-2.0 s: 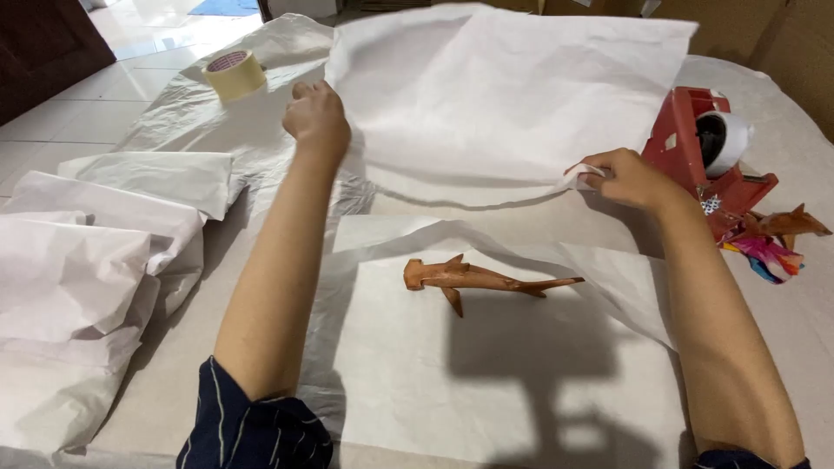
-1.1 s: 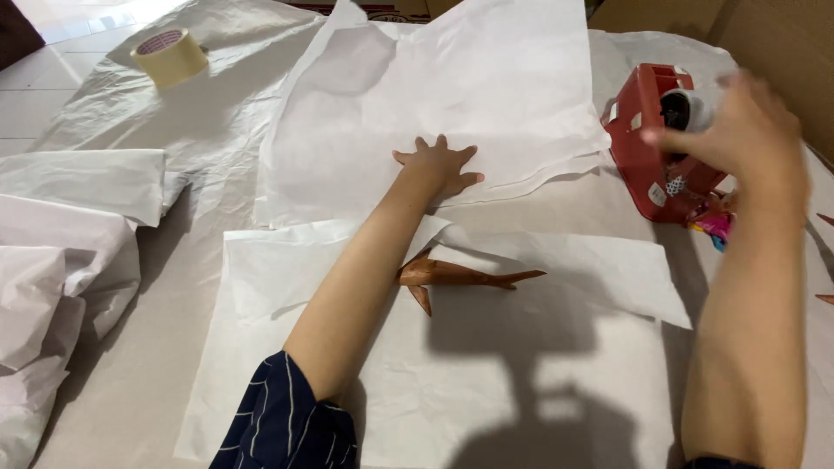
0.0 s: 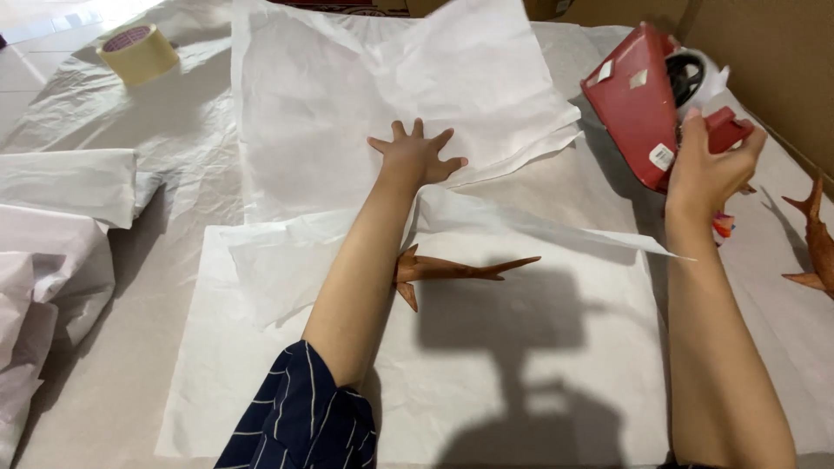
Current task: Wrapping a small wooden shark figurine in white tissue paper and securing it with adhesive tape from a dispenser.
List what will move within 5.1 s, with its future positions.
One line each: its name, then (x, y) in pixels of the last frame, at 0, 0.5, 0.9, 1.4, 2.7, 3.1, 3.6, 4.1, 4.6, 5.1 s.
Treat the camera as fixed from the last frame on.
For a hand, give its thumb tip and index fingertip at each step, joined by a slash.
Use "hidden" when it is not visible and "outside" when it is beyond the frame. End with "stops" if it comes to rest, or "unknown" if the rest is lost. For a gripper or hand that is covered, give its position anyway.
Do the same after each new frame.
wooden hammerhead shark figurine: (451, 270) (451, 270) (451, 270) (472, 303) (464, 273) (465, 279) (465, 279) (460, 292) (439, 310) (449, 311)
red tape dispenser: (655, 111) (590, 115) (591, 128) (601, 218) stops
white tissue wrapping sheet: (424, 332) (424, 332) (424, 332) (424, 332) (456, 328) (447, 331) (438, 372) stops
bunch of spare white tissue sheets: (397, 111) (386, 117) (381, 135) stops
left hand: (467, 159)/(450, 133) (467, 159)/(450, 132) (445, 126)/(427, 109) (408, 293)/(419, 236) (404, 301)/(418, 273) (363, 253)/(345, 196) (336, 246)/(344, 219) (358, 298)/(354, 245) (354, 298)/(358, 252) (419, 327)/(438, 296)
right hand: (699, 116)/(722, 127) (618, 121)/(656, 121) (618, 146)/(670, 124) (661, 205)/(658, 174) (530, 227)/(529, 188) (591, 227)/(553, 198) (552, 254)/(549, 234) (498, 303)/(493, 282) (492, 338)/(489, 295) outside/(489, 449)

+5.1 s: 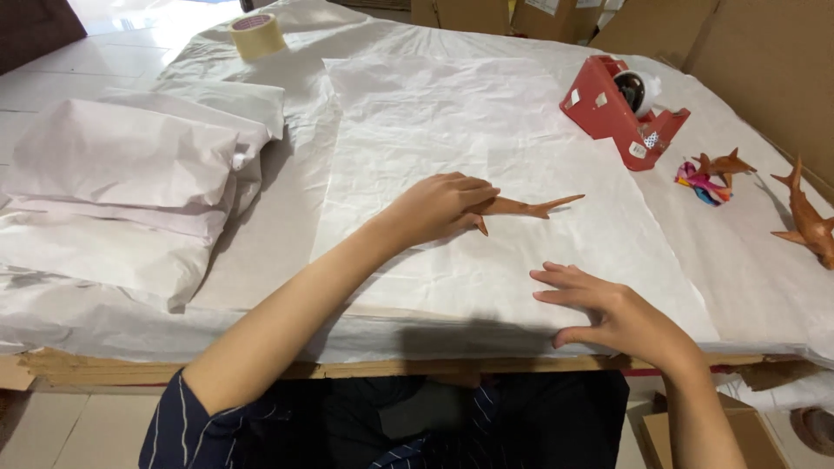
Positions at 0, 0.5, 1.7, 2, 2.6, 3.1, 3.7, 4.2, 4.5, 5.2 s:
white tissue wrapping sheet: (495, 234) (522, 225) (510, 192) (492, 205) (512, 201) (511, 197) (497, 192) (499, 174) (504, 182) (504, 199)
left hand: (483, 215)/(498, 195) (495, 194)/(511, 168) (354, 136)/(335, 176) (349, 184)/(322, 183) (511, 191)/(506, 190) (514, 190)/(504, 197) (511, 194)/(508, 195) (512, 193)/(508, 195) (512, 194)/(498, 206) (497, 218)/(481, 193)
right hand: (555, 344)/(531, 298) (570, 226)/(564, 219) (622, 160)/(629, 167) (591, 186)/(604, 194) (594, 197)/(599, 198) (604, 131)/(601, 130) (503, 141)/(497, 116) (509, 132)/(515, 123) (525, 152)/(544, 143) (528, 225)/(533, 220)

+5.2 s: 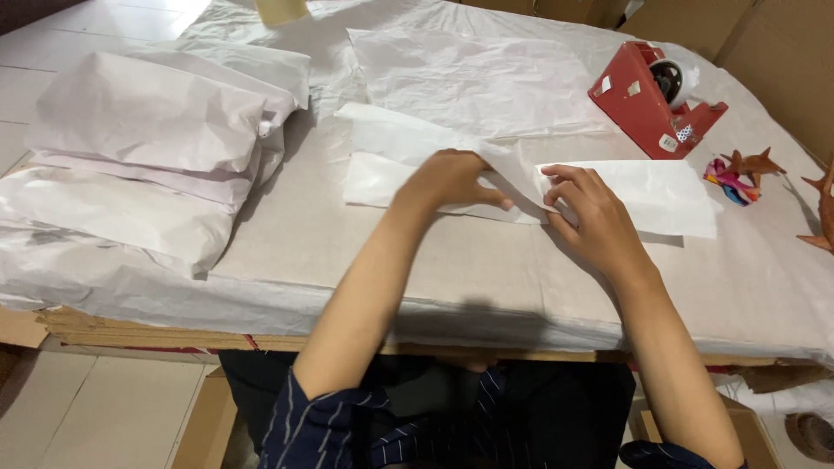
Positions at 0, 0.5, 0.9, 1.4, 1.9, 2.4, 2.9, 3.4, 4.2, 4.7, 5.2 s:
white tissue wrapping sheet: (524, 185) (523, 188) (525, 188) (515, 191) (520, 190) (523, 194) (523, 259) (527, 257) (525, 260) (549, 265) (570, 274)
left hand: (517, 204)/(500, 178) (382, 142)/(357, 118) (385, 169)/(389, 175) (447, 197)/(442, 187) (525, 194)/(506, 169) (519, 209)/(508, 158) (491, 209)/(527, 165) (486, 237)/(514, 196) (499, 296)/(521, 284) (539, 265)/(564, 264) (577, 277)/(578, 224)
right hand: (546, 214)/(552, 208) (543, 223)/(548, 217) (544, 222)/(547, 217) (543, 225)/(547, 216) (557, 176)/(563, 156) (606, 191)/(631, 187) (664, 420)/(612, 377) (571, 316)/(559, 259) (521, 216)/(539, 177) (560, 217)/(558, 209) (592, 225)/(586, 193)

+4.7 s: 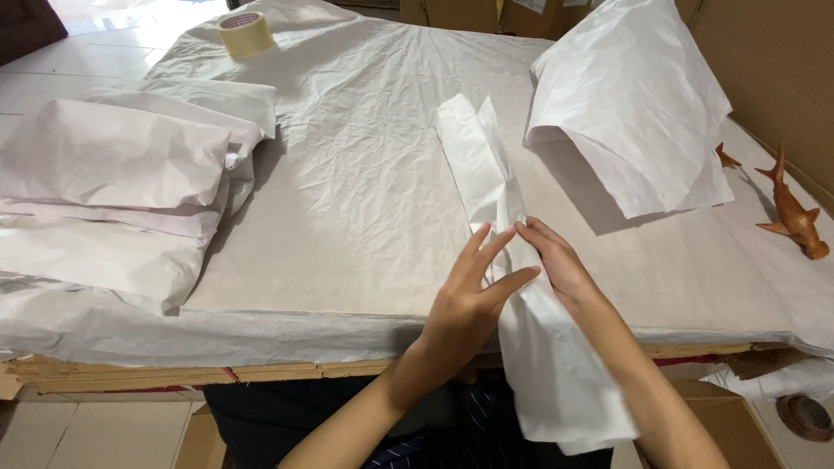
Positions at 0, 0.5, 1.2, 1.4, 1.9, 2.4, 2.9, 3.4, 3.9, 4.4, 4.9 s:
white tissue wrapping sheet: (521, 274) (541, 281) (544, 276) (543, 272) (543, 273) (544, 273) (530, 270) (508, 256) (519, 263) (523, 261) (520, 226)
left hand: (508, 275)/(531, 273) (546, 284)/(542, 233) (560, 224)/(530, 234) (552, 220)/(521, 229) (556, 226)/(548, 216) (540, 258)/(546, 201) (539, 257)/(544, 198) (534, 259)/(551, 233) (531, 256)/(552, 242) (529, 253)/(556, 245) (530, 263)/(558, 225)
right hand: (529, 227)/(529, 219) (558, 232)/(550, 202) (567, 242)/(565, 245) (575, 239)/(575, 245) (569, 238)/(571, 246) (572, 219)/(567, 226) (535, 235)/(531, 220) (564, 427)/(534, 375) (622, 351)/(534, 327) (558, 335)/(519, 326) (553, 279)/(534, 276)

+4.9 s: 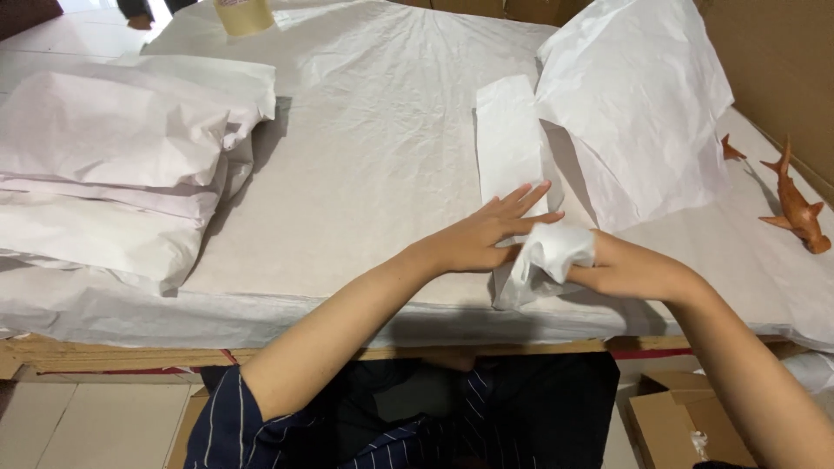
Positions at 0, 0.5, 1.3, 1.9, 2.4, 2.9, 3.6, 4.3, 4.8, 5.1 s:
white tissue wrapping sheet: (524, 215) (523, 210) (540, 257) (548, 259) (547, 258) (553, 252) (554, 254) (551, 247) (549, 238) (541, 237)
left hand: (533, 253)/(563, 215) (537, 269)/(559, 198) (532, 237)/(550, 195) (566, 168)/(576, 159) (565, 156)/(550, 154) (556, 151)/(526, 111) (534, 146)/(535, 130) (547, 183)/(523, 134) (576, 269)/(556, 251) (576, 267)/(559, 252)
right hand: (555, 269)/(536, 266) (530, 248)/(546, 217) (599, 221)/(580, 206) (544, 169)/(549, 149) (551, 154)/(553, 164) (555, 136)/(541, 133) (550, 149)/(534, 142) (725, 345)/(659, 318) (660, 340)/(654, 322) (610, 373)/(584, 330)

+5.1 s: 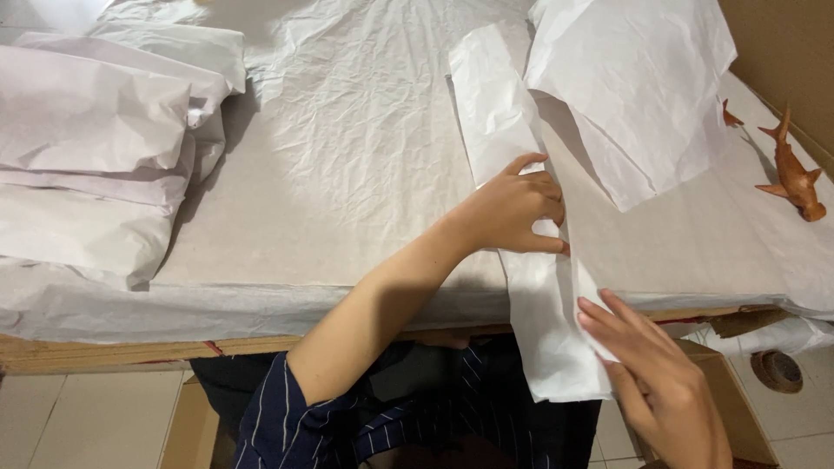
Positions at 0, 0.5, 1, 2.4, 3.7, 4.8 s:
white tissue wrapping sheet: (534, 219) (531, 221) (523, 229) (523, 197) (521, 173) (520, 172)
left hand: (570, 250)/(553, 233) (561, 227)/(589, 191) (542, 222)/(558, 226) (512, 284)/(513, 262) (498, 209)/(481, 203) (520, 204)/(501, 145)
right hand: (607, 361)/(581, 318) (577, 394)/(554, 352) (618, 328)/(624, 282) (549, 270)/(583, 301) (529, 209)/(558, 182) (580, 185)/(572, 151)

